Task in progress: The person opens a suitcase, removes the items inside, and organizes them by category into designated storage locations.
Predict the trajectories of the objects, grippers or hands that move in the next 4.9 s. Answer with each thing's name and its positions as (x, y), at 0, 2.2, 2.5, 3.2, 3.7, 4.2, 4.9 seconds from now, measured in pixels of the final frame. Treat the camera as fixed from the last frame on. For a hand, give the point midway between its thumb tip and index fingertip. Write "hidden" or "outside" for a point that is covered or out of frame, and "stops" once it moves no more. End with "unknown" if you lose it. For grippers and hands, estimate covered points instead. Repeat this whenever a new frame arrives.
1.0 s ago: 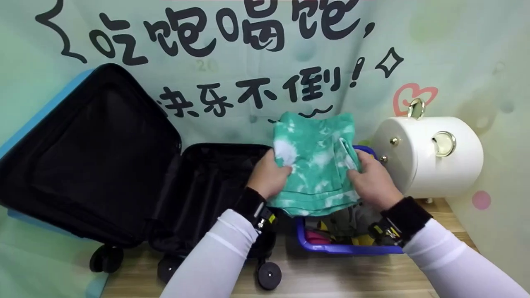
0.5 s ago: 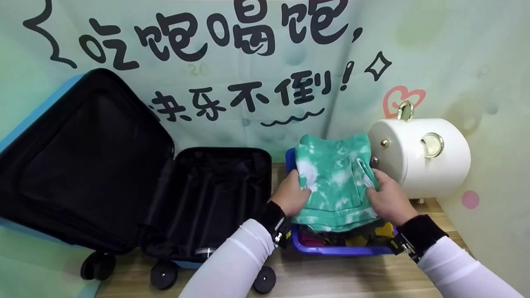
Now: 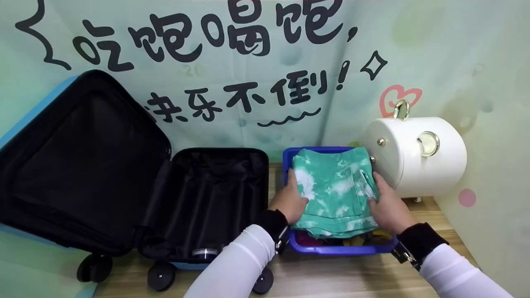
white round cosmetic organizer with gold ears: (416, 157) (416, 157) (412, 158) (405, 160) (413, 163) stops
white arched drawer with gold knob: (382, 142) (382, 142) (382, 142) (388, 153) (405, 164) hidden hidden
white rectangular drawer with gold knob: (373, 160) (373, 160) (373, 160) (377, 171) (393, 180) (400, 186) (411, 193)
left hand: (299, 175) (292, 187) (262, 185) (219, 194) (216, 198) (215, 198) unknown

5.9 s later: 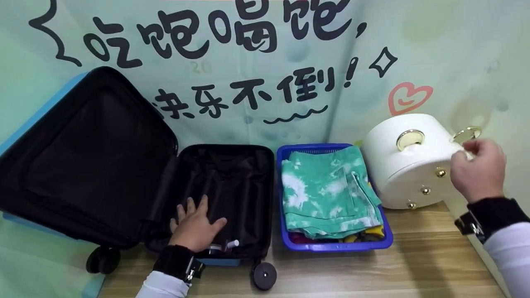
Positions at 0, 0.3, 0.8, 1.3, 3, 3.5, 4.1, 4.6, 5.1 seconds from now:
white arched drawer with gold knob: (439, 172) (437, 171) (436, 172) (439, 181) stops
small brown bottle with white cap: (229, 245) (229, 245) (229, 245) (229, 245) (236, 240) (235, 224) (279, 202) (306, 204) (425, 156)

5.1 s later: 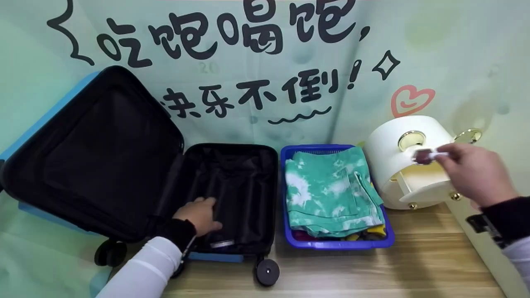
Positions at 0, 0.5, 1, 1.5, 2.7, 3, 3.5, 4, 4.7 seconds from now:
white arched drawer with gold knob: (435, 185) (435, 185) (435, 185) (435, 185) (435, 174) stops
small brown bottle with white cap: (426, 156) (448, 170) (439, 176) (439, 177) hidden hidden hidden hidden hidden
left hand: (217, 206) (205, 224) (213, 230) (215, 232) (214, 206) (214, 206) (223, 209) (233, 227) (234, 229)
right hand: (431, 149) (457, 160) (449, 166) (450, 167) (441, 176) (436, 168) (438, 173) (440, 176) (426, 184)

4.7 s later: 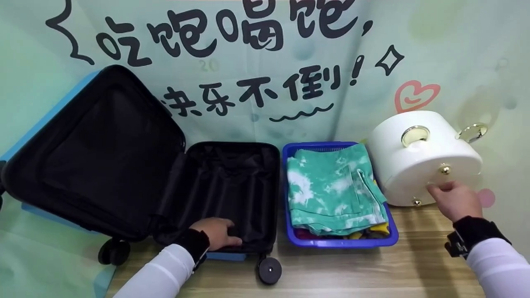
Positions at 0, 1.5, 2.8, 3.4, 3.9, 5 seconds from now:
white rectangular drawer with gold knob: (430, 187) (441, 197) stops
small round navy and silver jar: (225, 242) (225, 242) hidden (234, 220) (290, 211) (403, 174)
left hand: (236, 227) (233, 218) (235, 234) (238, 216) (298, 204) (257, 189)
right hand: (431, 181) (441, 209) (451, 201) (433, 187) (334, 187) (402, 161)

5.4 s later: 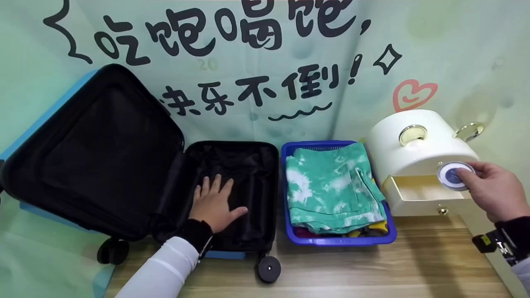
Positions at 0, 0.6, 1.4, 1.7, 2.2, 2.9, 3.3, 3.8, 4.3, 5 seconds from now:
white rectangular drawer with gold knob: (436, 196) (436, 196) (436, 196) (436, 196) (436, 196) (436, 196) (436, 196) (437, 194) (428, 187) (419, 182)
small round navy and silver jar: (455, 175) (452, 185) (436, 190) (435, 190) (433, 192) (417, 190) (417, 190) (417, 190) (417, 190) hidden
right hand: (455, 162) (449, 171) (439, 179) (436, 180) (432, 183) (423, 180) (434, 185) (444, 179) (433, 164) (421, 158)

